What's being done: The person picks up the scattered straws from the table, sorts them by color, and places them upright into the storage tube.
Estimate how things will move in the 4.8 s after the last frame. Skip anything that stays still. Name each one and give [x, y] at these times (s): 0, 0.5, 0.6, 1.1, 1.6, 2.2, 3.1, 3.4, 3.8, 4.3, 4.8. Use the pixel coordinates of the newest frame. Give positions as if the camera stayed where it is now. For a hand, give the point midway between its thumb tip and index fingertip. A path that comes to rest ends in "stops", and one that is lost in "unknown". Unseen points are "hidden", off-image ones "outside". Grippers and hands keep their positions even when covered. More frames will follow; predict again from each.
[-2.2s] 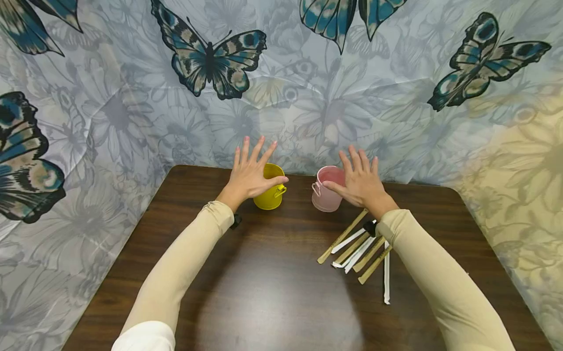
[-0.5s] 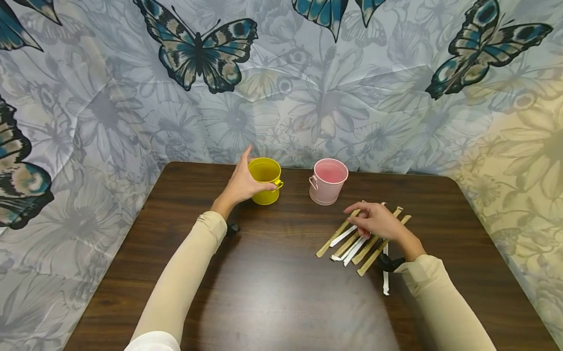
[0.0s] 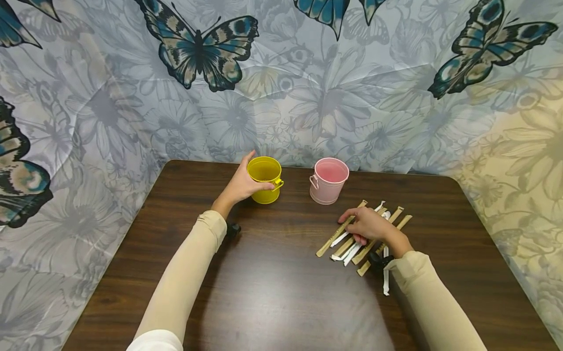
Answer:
brown paper-wrapped straw: [341, 229] [342, 229] [340, 229] [332, 219] [314, 190] [291, 175] [250, 147] [252, 165] [248, 171] stops
right hand: [352, 227] [351, 230] [349, 230] [342, 222] [326, 195] [299, 176] [259, 151] [259, 160] [270, 164] [302, 186] [339, 206]

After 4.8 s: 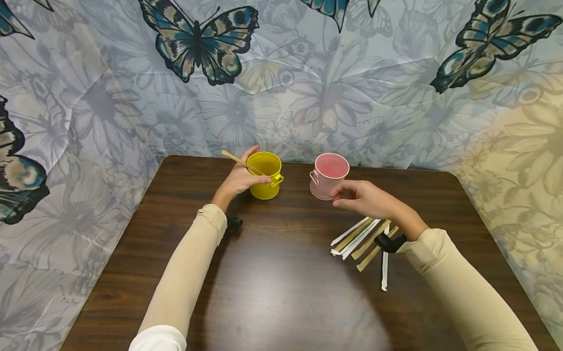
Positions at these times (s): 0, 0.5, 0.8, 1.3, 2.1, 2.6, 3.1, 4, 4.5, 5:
brown paper-wrapped straw: [357, 231] [357, 231] [357, 231] [360, 228] [358, 228] [351, 218] [335, 200] [287, 151] [258, 139] [254, 143]
white paper-wrapped straw: [355, 227] [355, 227] [355, 227] [356, 219] [350, 215] stops
right hand: [340, 202] [361, 218] [368, 227] [366, 226] [364, 230] [358, 221] [338, 202] [291, 152] [264, 141] [263, 150]

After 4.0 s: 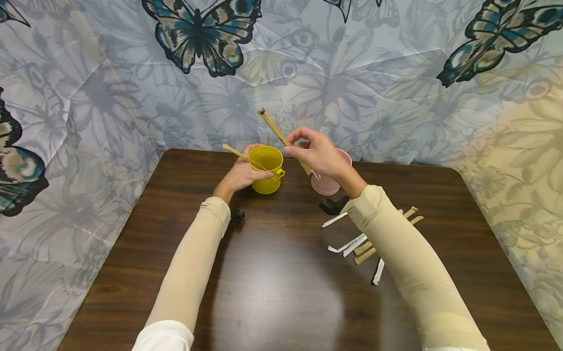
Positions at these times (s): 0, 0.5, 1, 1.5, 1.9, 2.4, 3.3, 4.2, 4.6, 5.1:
brown paper-wrapped straw: [289, 145] [260, 132] [256, 137] [250, 150] stops
brown paper-wrapped straw: [371, 252] [371, 252] [371, 252] [371, 252] [371, 252] [371, 252] [391, 242] [386, 239] [380, 233] [365, 213]
right hand: [293, 147] [266, 135] [264, 144] [281, 150] [304, 171] [346, 201] [381, 246] [375, 243] [372, 237] [361, 214]

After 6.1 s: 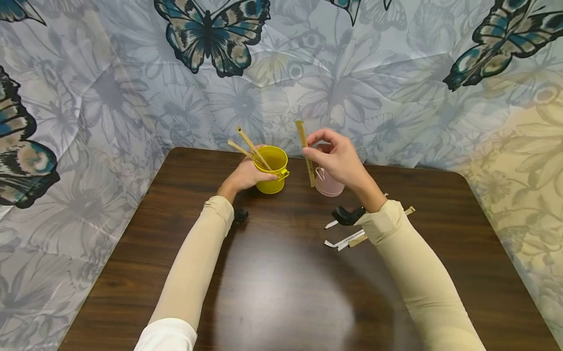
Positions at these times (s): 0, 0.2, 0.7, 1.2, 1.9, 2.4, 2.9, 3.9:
brown paper-wrapped straw: [307, 154] [296, 143] [279, 129] [267, 127] [262, 145] [251, 152] stops
right hand: [313, 148] [302, 137] [285, 116] [271, 119] [268, 143] [284, 151] [315, 178] [373, 227]

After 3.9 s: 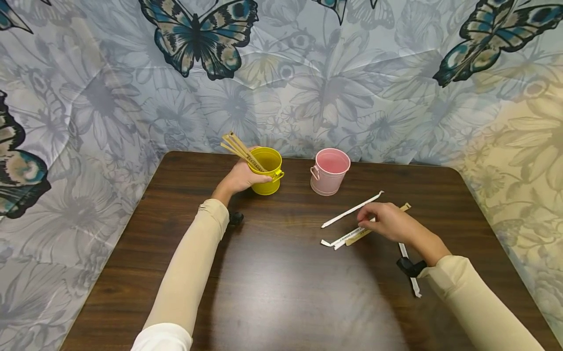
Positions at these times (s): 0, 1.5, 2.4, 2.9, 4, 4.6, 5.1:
brown paper-wrapped straw: [377, 225] [379, 226] [358, 202] [329, 178] [260, 122] [259, 141] [257, 148]
right hand: [368, 225] [371, 234] [357, 202] [332, 178] [264, 115] [262, 135] [264, 140]

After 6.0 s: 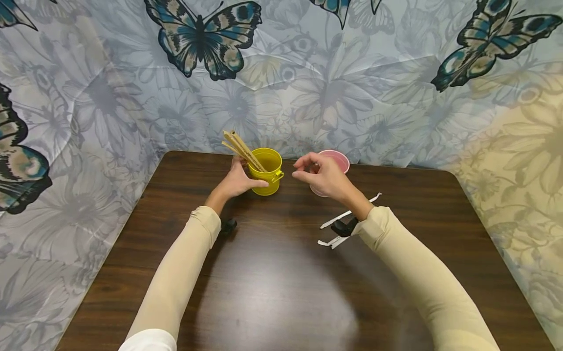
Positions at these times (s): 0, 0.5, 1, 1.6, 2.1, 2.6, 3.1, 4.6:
white paper-wrapped straw: [349, 213] [349, 213] [349, 213] [354, 210] [351, 208] [349, 203] [359, 200] [331, 145]
left hand: [264, 166] [265, 183] [301, 187] [332, 165] [338, 162] [342, 163] [342, 165] [349, 168]
right hand: [302, 172] [328, 198] [346, 209] [346, 214] [346, 218] [345, 215] [354, 207] [327, 140]

